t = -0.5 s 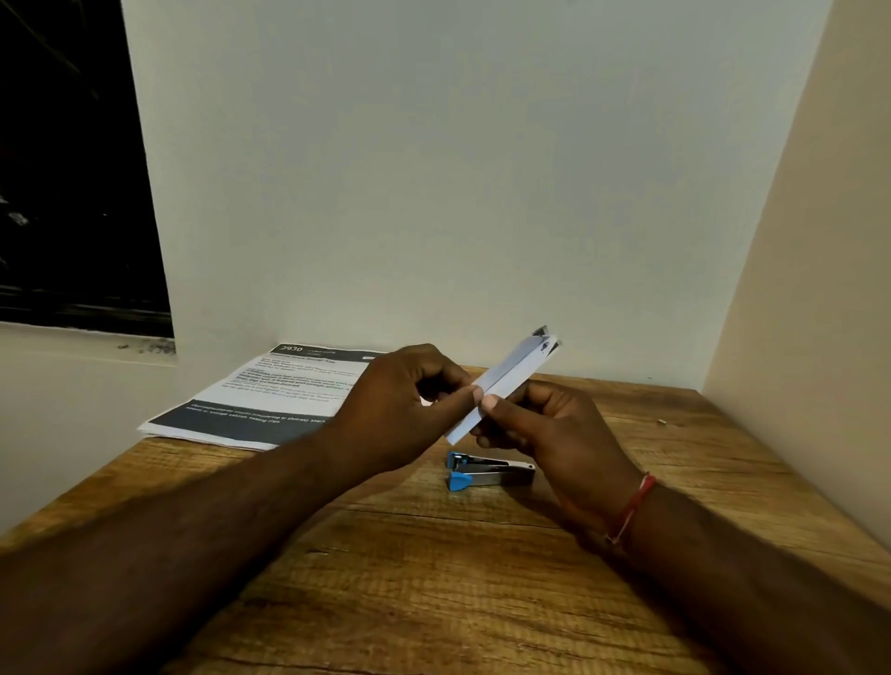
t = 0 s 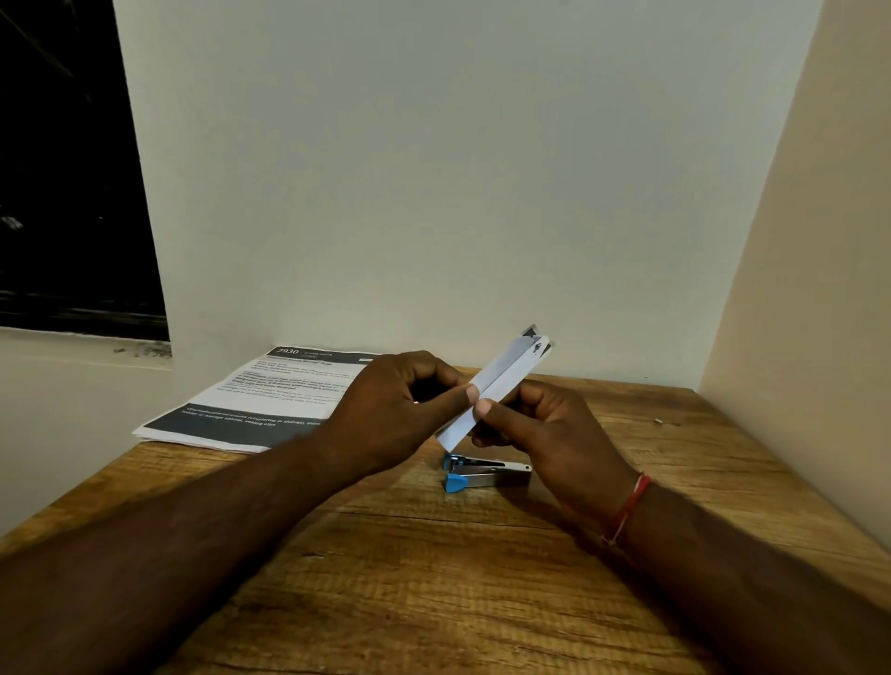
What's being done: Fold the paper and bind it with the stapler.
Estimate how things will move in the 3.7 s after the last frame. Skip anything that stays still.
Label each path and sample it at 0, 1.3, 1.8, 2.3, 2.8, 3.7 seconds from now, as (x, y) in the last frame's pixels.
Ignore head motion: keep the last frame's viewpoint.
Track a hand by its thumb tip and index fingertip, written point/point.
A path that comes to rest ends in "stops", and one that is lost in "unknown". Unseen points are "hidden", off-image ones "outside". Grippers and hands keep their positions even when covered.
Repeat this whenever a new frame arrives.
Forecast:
small white folded paper: (494, 387) (479, 398) (469, 404) (471, 415) (475, 400) (333, 404)
left hand: (466, 390)/(466, 396) (469, 390)/(466, 394) (468, 375)/(469, 385) (456, 394)/(453, 393) (452, 384)/(451, 366) (310, 389)/(305, 400)
right hand: (487, 405)/(473, 402) (498, 390)/(475, 396) (497, 392)/(474, 400) (532, 373)/(499, 370) (524, 374)/(502, 381) (481, 471)/(486, 456)

